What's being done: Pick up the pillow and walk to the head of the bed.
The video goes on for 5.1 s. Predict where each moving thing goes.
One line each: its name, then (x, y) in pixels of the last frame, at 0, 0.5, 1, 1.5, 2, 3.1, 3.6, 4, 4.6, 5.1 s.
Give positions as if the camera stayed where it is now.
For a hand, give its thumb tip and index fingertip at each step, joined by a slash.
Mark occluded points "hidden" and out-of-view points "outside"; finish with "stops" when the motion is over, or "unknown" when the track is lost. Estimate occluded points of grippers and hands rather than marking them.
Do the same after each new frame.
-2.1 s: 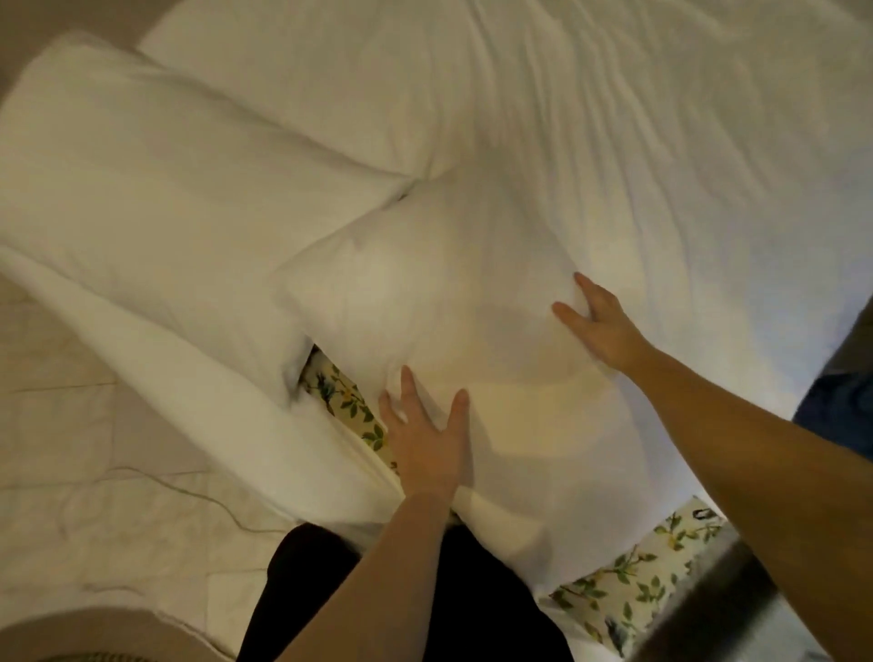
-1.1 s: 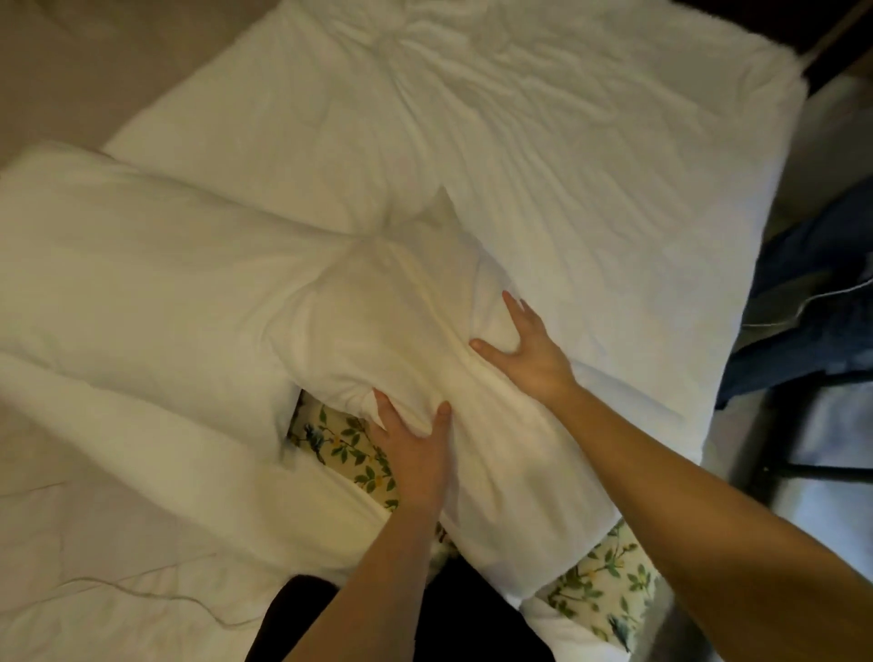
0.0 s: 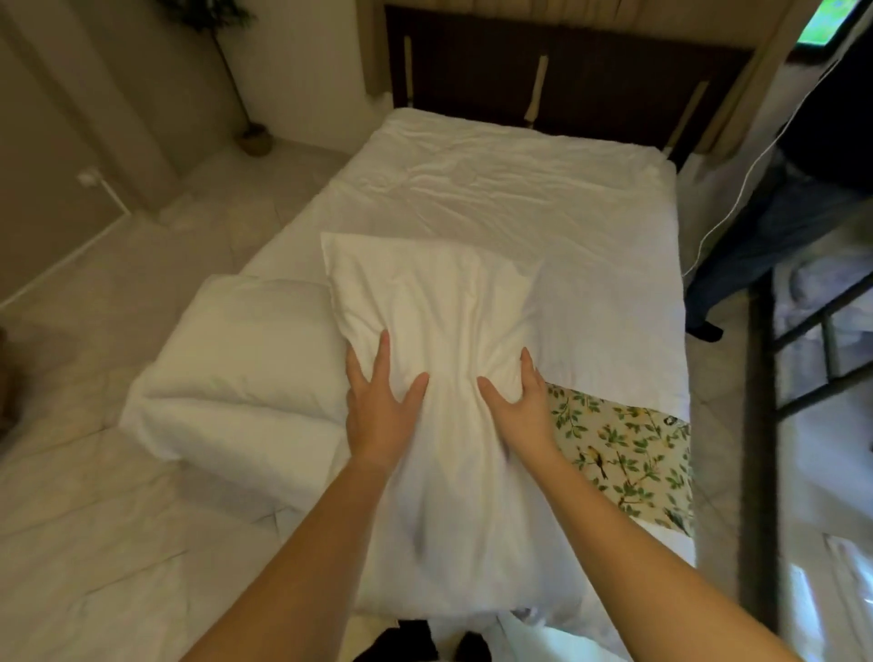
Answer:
white pillow: (447, 423) (353, 496) (138, 496) (48, 436) outside outside outside (61, 140) (153, 107) (237, 75)
left hand: (425, 373)/(384, 332) (305, 427)/(256, 392) (48, 429)/outside outside outside outside outside (30, 87)/(35, 79) (138, 55)/(146, 49) (229, 22)/(237, 17)
right hand: (480, 378)/(525, 350) (365, 411)/(412, 371) (133, 408)/(196, 365) (20, 354)/(77, 317) outside outside outside/(12, 101) (62, 84)/(101, 83) (161, 59)/(192, 63) (248, 27)/(274, 33)

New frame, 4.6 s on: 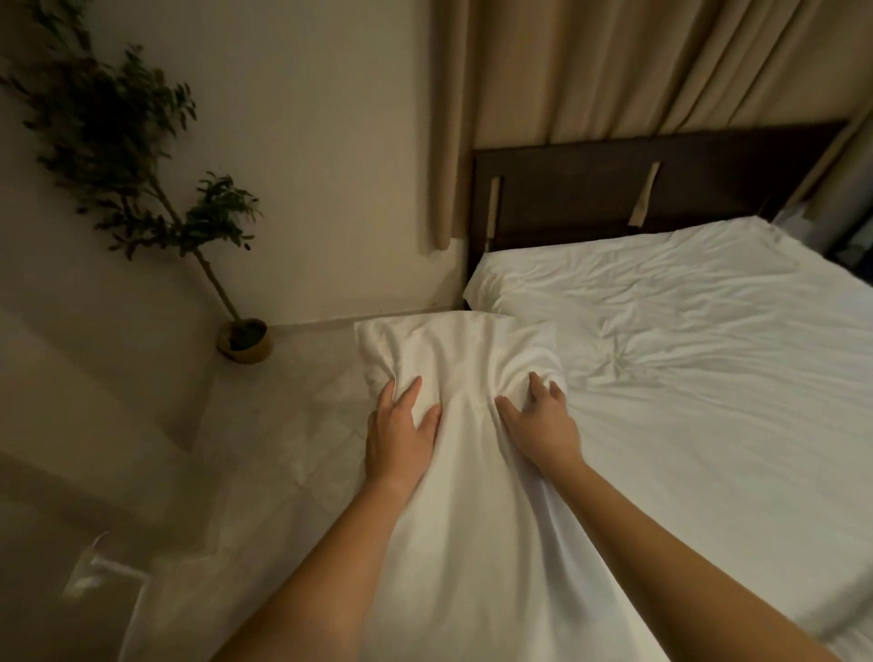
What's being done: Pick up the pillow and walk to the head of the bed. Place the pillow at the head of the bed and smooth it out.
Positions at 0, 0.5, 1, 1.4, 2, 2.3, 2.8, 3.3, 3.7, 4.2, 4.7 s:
white pillow: (475, 485) (515, 317) (531, 241) (533, 192) (584, 181) (636, 207) (723, 215) (727, 193) (720, 182) (722, 178) (780, 193)
left hand: (436, 406)/(418, 380) (492, 267)/(481, 251) (528, 215)/(523, 207) (540, 174)/(540, 168) (593, 165)/(596, 157) (638, 191)/(640, 183) (721, 197)/(719, 191) (736, 182)/(737, 177) (731, 181)/(735, 179) (738, 177)/(743, 175) (779, 189)/(783, 184)
right hand: (499, 398)/(535, 375) (543, 268)/(573, 261) (567, 219)/(596, 221) (575, 183)/(602, 188) (628, 174)/(657, 180) (673, 202)/(698, 210) (756, 214)/(781, 221) (766, 198)/(790, 210) (757, 192)/(781, 206) (763, 188)/(788, 200) (815, 204)/(840, 215)

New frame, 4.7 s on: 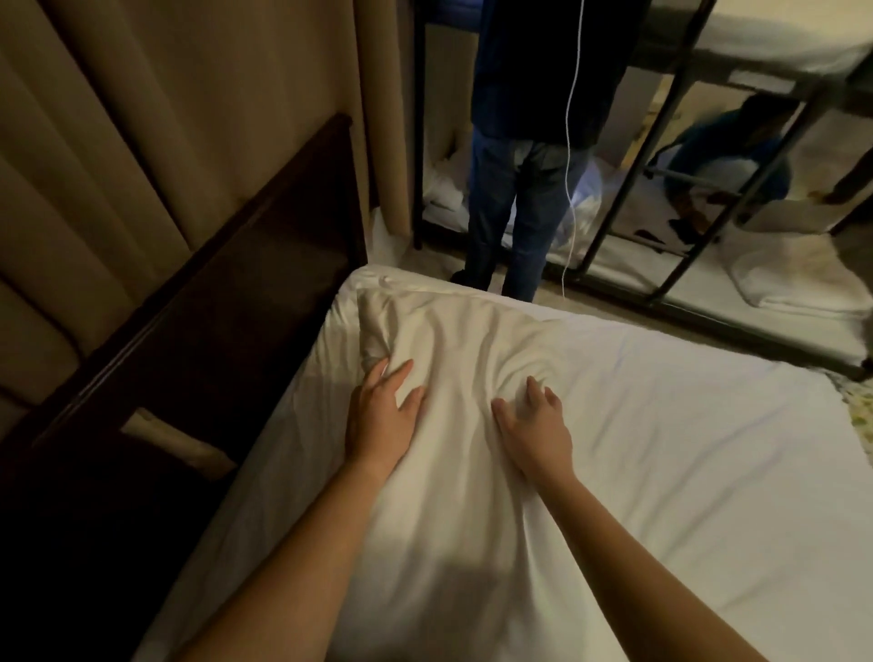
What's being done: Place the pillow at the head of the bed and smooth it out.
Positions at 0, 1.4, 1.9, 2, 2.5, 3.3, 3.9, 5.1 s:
white pillow: (457, 457) (395, 352) (372, 340) (369, 348) stops
left hand: (422, 391)/(412, 364) (369, 285)/(366, 269) (332, 301)/(334, 286) (326, 316)/(327, 301) (335, 331)/(333, 313) (326, 359)/(325, 335) (312, 355)/(303, 336) (346, 305)/(343, 287)
right hand: (500, 398)/(533, 377) (429, 298)/(460, 291) (387, 315)/(416, 307) (396, 322)/(421, 318) (376, 329)/(396, 315) (371, 370)/(393, 353) (393, 372)/(412, 364) (405, 330)/(428, 324)

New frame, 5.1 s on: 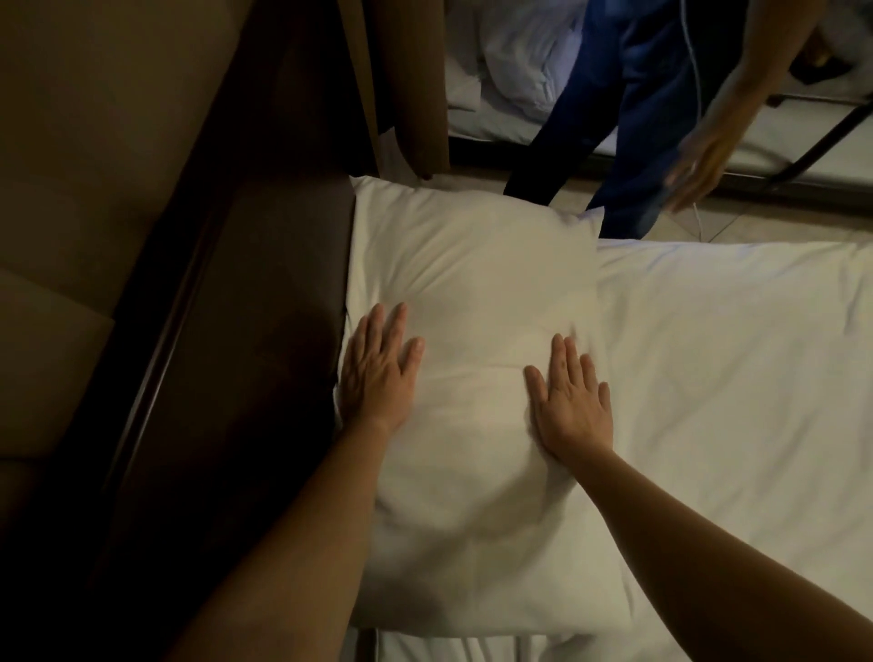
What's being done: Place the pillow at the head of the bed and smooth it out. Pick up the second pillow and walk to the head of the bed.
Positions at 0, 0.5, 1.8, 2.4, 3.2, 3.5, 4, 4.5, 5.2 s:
left hand: (415, 344)/(396, 308) (429, 457)/(415, 410) (770, 514)/(714, 446) outside outside outside/(564, 647) outside outside unknown
right hand: (536, 369)/(561, 340) (495, 460)/(519, 410) outside outside outside outside outside outside unknown

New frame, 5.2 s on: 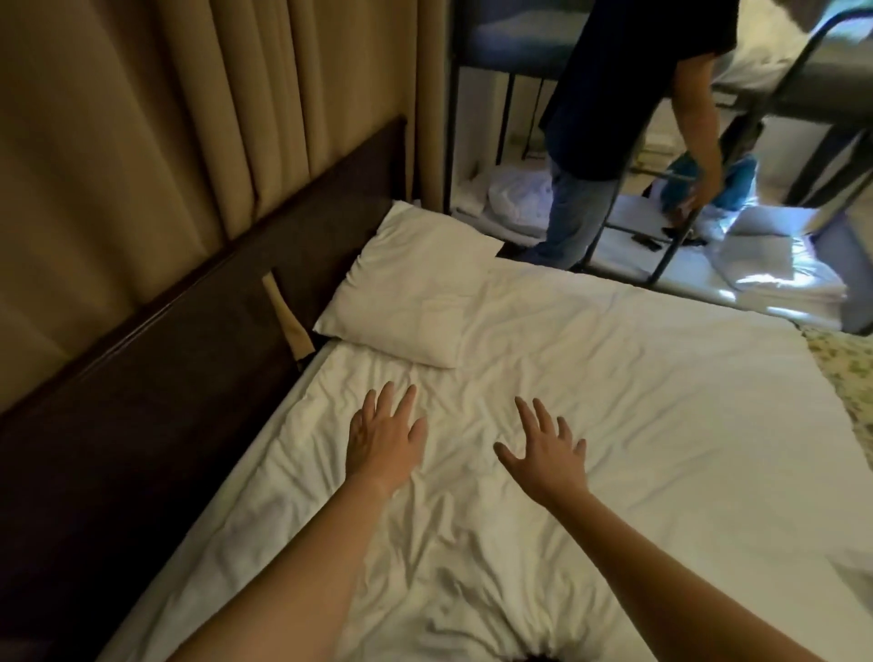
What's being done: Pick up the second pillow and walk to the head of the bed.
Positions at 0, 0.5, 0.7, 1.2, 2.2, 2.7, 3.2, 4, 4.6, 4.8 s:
left hand: (421, 416)/(410, 384) (347, 513)/(353, 453) (348, 575)/(356, 502) outside/(466, 649) outside outside outside outside outside outside
right hand: (495, 441)/(522, 397) (471, 569)/(533, 501) (482, 639)/(553, 561) outside outside unknown

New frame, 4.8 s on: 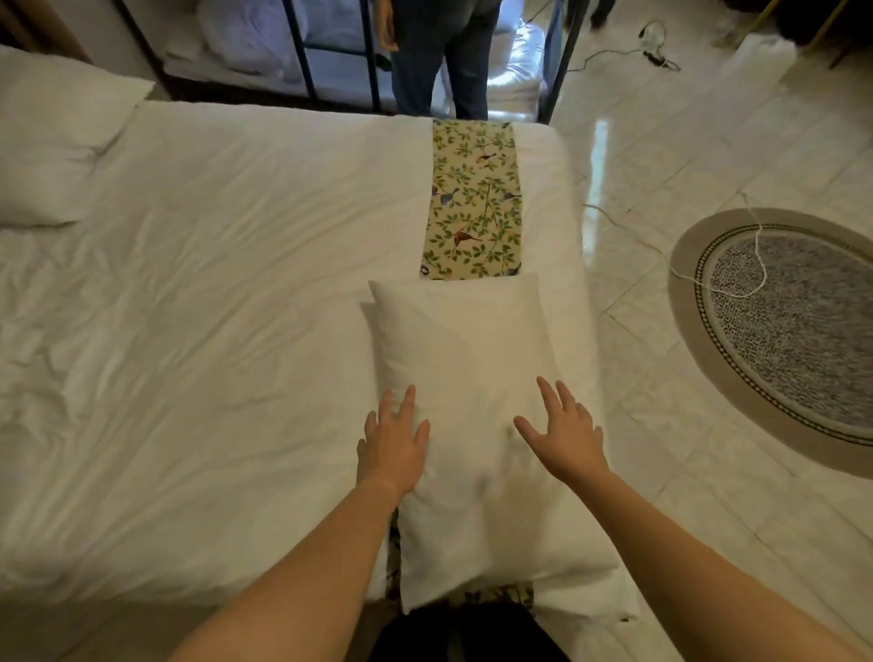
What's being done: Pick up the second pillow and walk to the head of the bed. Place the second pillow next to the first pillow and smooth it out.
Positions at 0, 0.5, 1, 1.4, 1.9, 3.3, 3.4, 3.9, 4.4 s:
white pillow: (480, 423) (480, 423) (482, 418) (484, 415) (460, 431) outside outside outside outside
left hand: (425, 419)/(411, 386) (427, 395)/(408, 375) (434, 394)/(408, 373) (454, 383)/(432, 360) (428, 400)/(395, 369) outside outside outside outside
right hand: (517, 417)/(542, 379) (524, 378)/(545, 355) (522, 370)/(542, 350) (511, 373)/(537, 346) (485, 382)/(513, 336) outside outside outside outside

